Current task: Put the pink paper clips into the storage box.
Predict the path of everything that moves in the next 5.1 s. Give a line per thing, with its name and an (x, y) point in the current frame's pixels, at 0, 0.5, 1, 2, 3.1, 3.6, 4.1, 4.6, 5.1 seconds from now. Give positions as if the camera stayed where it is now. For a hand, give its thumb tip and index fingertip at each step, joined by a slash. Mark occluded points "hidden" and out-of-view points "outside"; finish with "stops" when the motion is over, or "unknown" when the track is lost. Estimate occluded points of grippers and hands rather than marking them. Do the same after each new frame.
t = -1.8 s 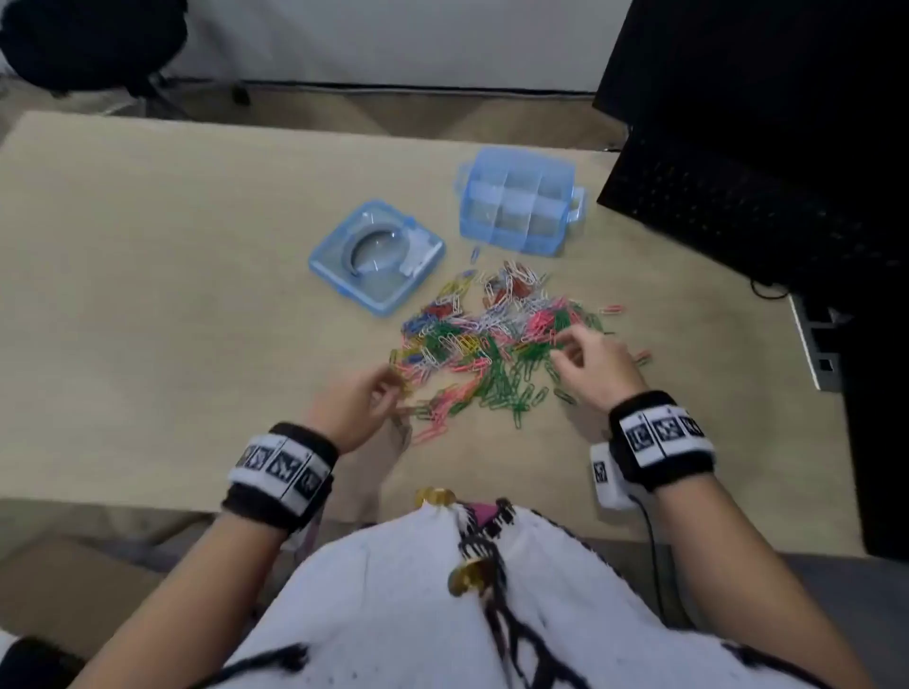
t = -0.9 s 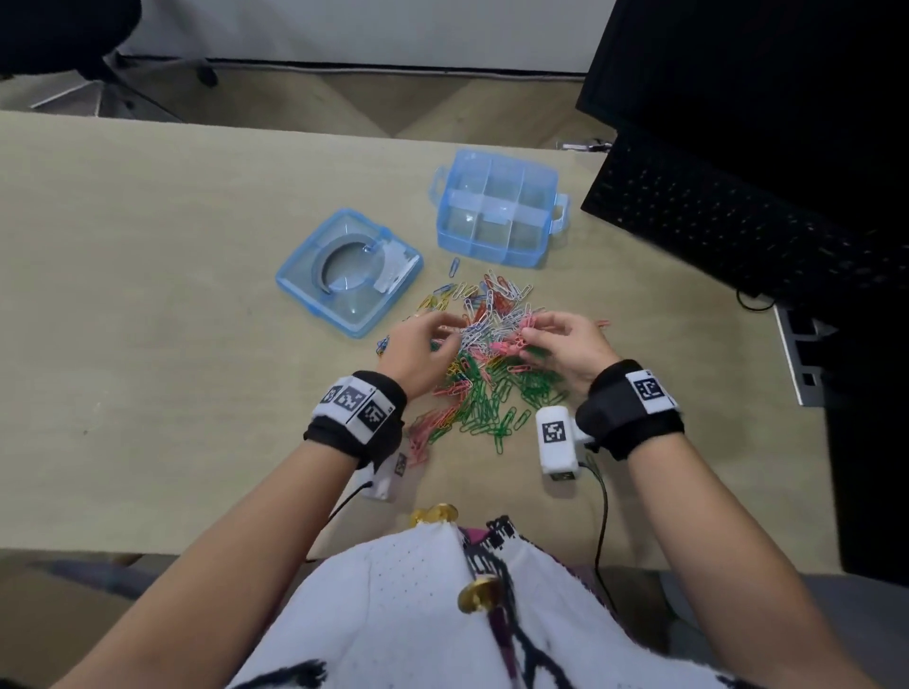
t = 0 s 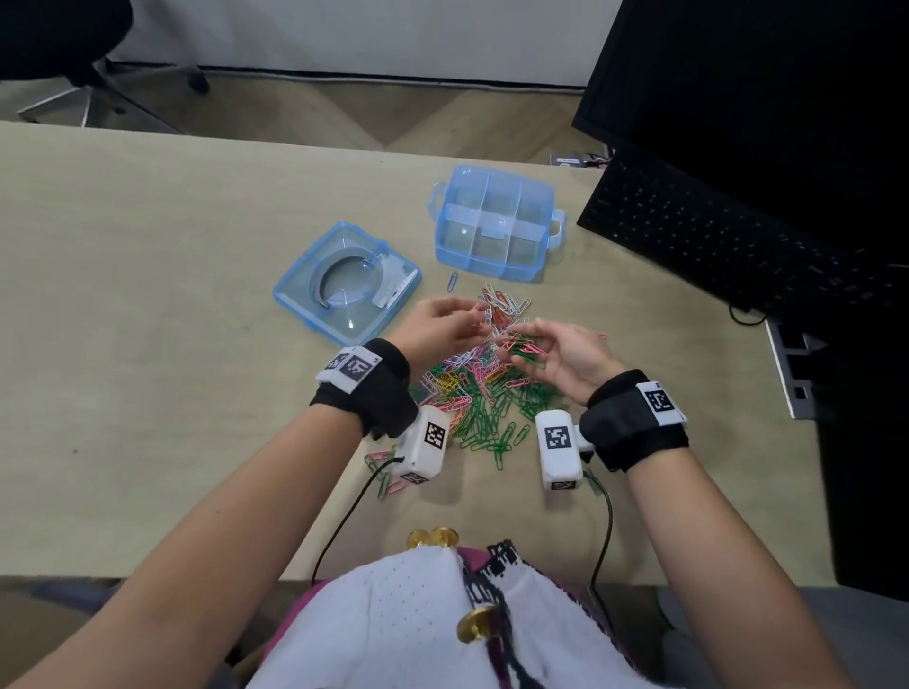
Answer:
bunch of pink paper clips: (525, 347) (519, 316) (501, 305) hidden hidden hidden (433, 281) (440, 286) (427, 278)
bunch of green paper clips: (525, 357) (525, 329) (521, 319) (524, 308) (517, 241) stops
left hand: (478, 313)/(488, 313) (514, 323)/(511, 307) (474, 296)/(482, 311) (511, 295)/(516, 288) (470, 274)/(460, 285) (465, 272)/(476, 279) (428, 278)/(453, 263) (452, 262)/(466, 264) (423, 278)/(441, 259)
right hand: (532, 321)/(508, 332) (529, 315)/(510, 312) (524, 296)/(503, 303) (523, 306)/(503, 292) (546, 219)/(546, 226) (496, 264)/(496, 266) (467, 245)/(457, 240) (459, 258)/(456, 255) (504, 229)/(487, 225)

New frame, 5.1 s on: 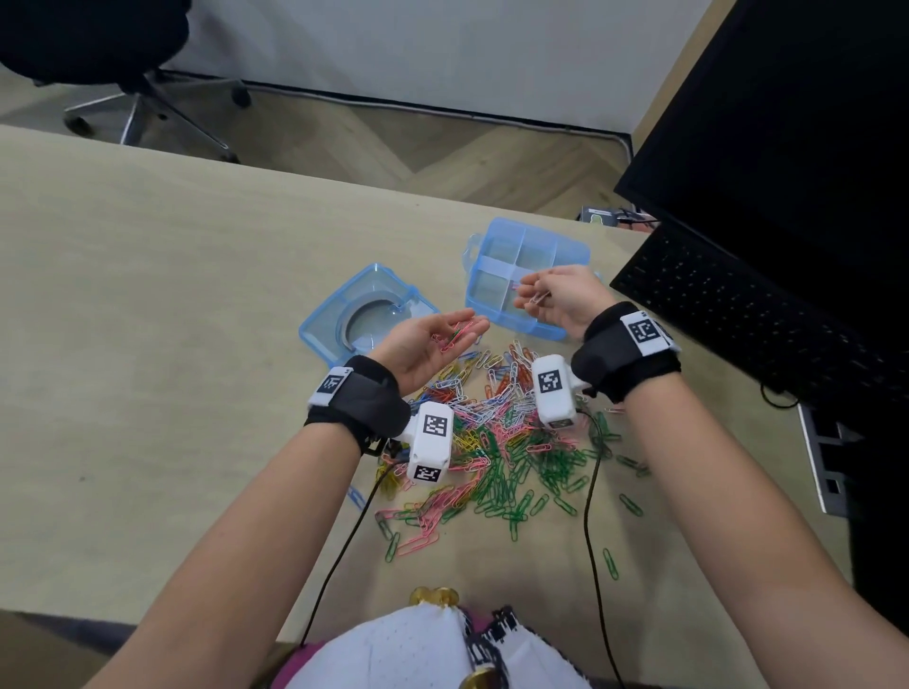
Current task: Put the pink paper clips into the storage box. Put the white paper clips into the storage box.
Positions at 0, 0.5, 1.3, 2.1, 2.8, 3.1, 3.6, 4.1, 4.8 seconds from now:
bunch of pink paper clips: (457, 334) (455, 330) (465, 317) (483, 299) (512, 300) (521, 308) stops
left hand: (454, 335)/(474, 317) (450, 326)/(473, 314) (458, 318)/(484, 296) (483, 305)/(486, 281) (515, 283)/(528, 283) (514, 275)/(528, 265) (461, 418)/(461, 389) (458, 430)/(463, 389) (526, 409)/(533, 389)
right hand: (540, 291)/(523, 287) (553, 291)/(524, 283) (531, 309)/(522, 312) (480, 317)/(494, 303) (551, 332)/(552, 319) (569, 325)/(567, 317) (509, 428)/(546, 375) (513, 412)/(521, 397) (551, 368)/(508, 385)

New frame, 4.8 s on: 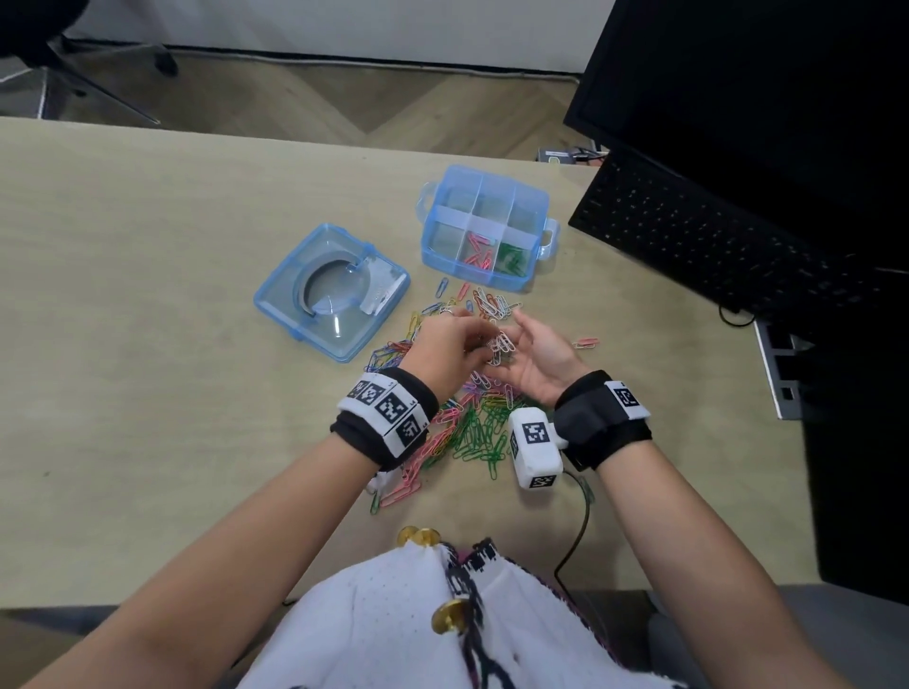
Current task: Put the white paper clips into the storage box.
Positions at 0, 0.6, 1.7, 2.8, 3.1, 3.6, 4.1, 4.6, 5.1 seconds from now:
bunch of white paper clips: (501, 345) (501, 341) hidden (447, 243) stops
left hand: (492, 351)/(498, 332) (444, 318)/(463, 311) (486, 225)/(476, 238) (491, 296)/(480, 299) (471, 277)/(461, 288) (463, 262)/(466, 270) (403, 250)/(436, 259) (427, 282)/(443, 284) (408, 349)/(418, 335)
right hand: (513, 309)/(473, 331) (524, 310)/(479, 333) (539, 306)/(507, 320) (507, 326)/(483, 307) (532, 243)/(518, 219) (478, 267)/(473, 269) (435, 255)/(430, 248) (483, 247)/(480, 238) (428, 376)/(441, 320)

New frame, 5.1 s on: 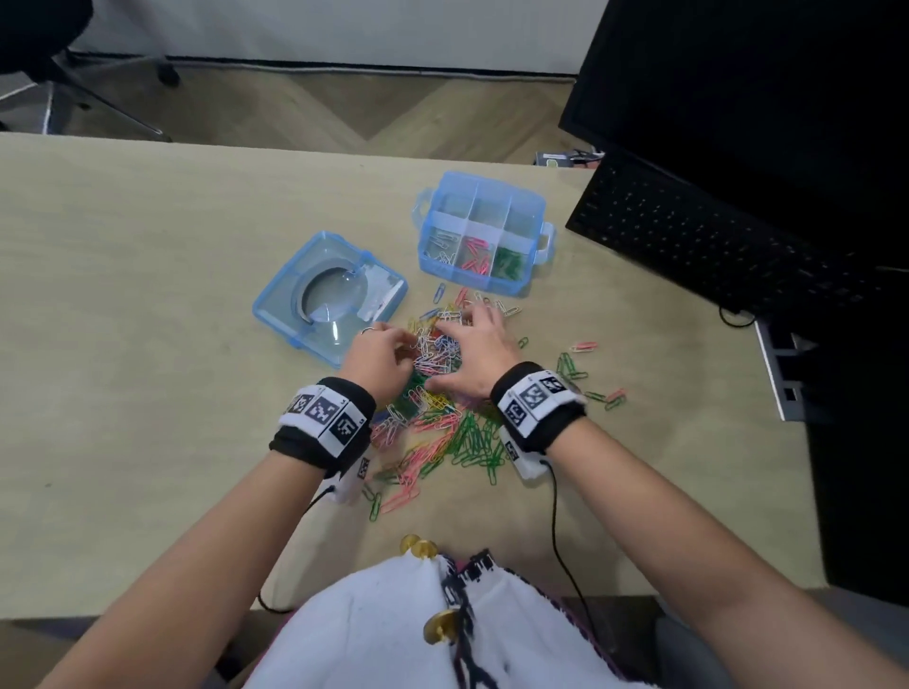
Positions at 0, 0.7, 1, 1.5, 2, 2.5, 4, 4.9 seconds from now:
bunch of white paper clips: (440, 352) (469, 349) (483, 351) (467, 333) (452, 316) (433, 243) (442, 246) (442, 246)
left hand: (406, 355)/(416, 341) (438, 339)/(444, 326) (463, 342)/(471, 333) (488, 358)/(494, 346) (451, 298)/(462, 300) (431, 220)/(436, 222) (490, 339)/(493, 335) (447, 255)/(442, 260)
right hand: (426, 382)/(439, 325) (484, 341)/(468, 341) (492, 327)/(486, 340) (488, 324)/(465, 335) (503, 320)/(475, 341) (503, 318)/(484, 336) (497, 341)/(482, 330) (511, 317)/(490, 322)

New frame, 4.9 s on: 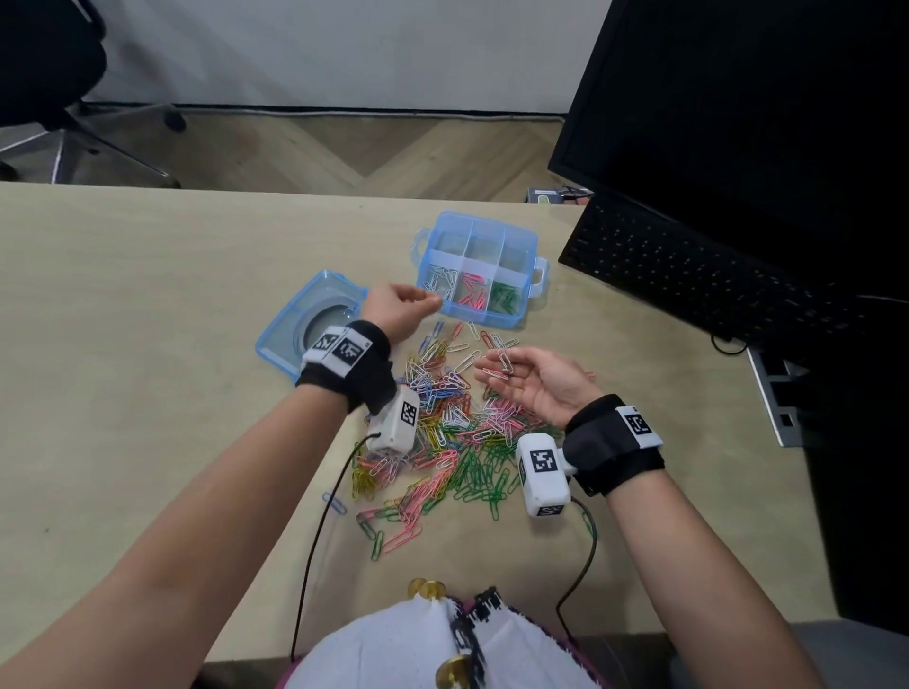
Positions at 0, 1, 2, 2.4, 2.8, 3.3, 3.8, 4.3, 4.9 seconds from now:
left hand: (445, 292)/(440, 297) (488, 357)/(478, 359) (422, 313)/(418, 322) (413, 328)/(437, 321) (419, 336)/(451, 329) (429, 334)/(442, 332) (416, 339)/(426, 330) (426, 315)/(428, 306) (409, 332)/(409, 323)
right hand: (508, 351)/(488, 356) (494, 366)/(482, 350) (446, 286)/(439, 280) (477, 279)/(474, 280) (419, 348)/(425, 335) (439, 349)/(448, 339) (500, 307)/(494, 285) (488, 274)/(482, 263) (444, 280)/(453, 257)

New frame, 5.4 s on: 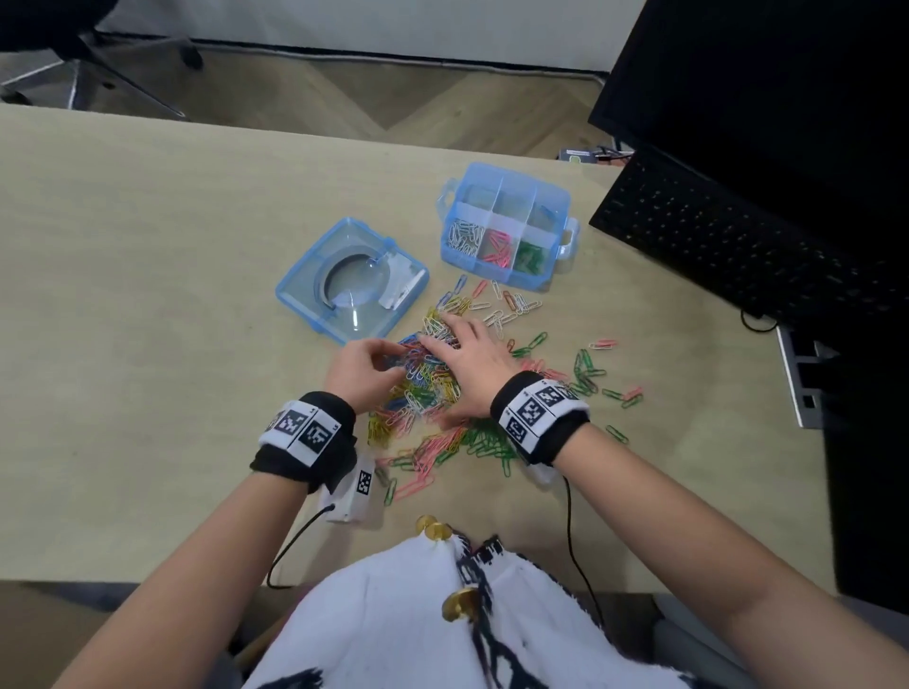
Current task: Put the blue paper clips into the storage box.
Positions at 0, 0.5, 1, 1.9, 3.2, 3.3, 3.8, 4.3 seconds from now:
bunch of blue paper clips: (423, 361) (458, 347) (464, 356) (483, 329) (513, 292) (513, 283) (547, 216) (542, 220)
left hand: (407, 369)/(408, 353) (410, 368)/(417, 353) (473, 354)/(449, 335) (439, 304)/(449, 309) (471, 300)/(462, 309) (468, 296)/(457, 304) (480, 282)/(471, 292) (474, 282)/(465, 292)
right hand: (439, 425)/(423, 336) (460, 353)/(467, 343) (478, 333)/(466, 346) (486, 319)/(472, 315) (521, 287)/(503, 281) (528, 281)/(503, 269) (553, 230)/(544, 212) (558, 195)/(555, 183)

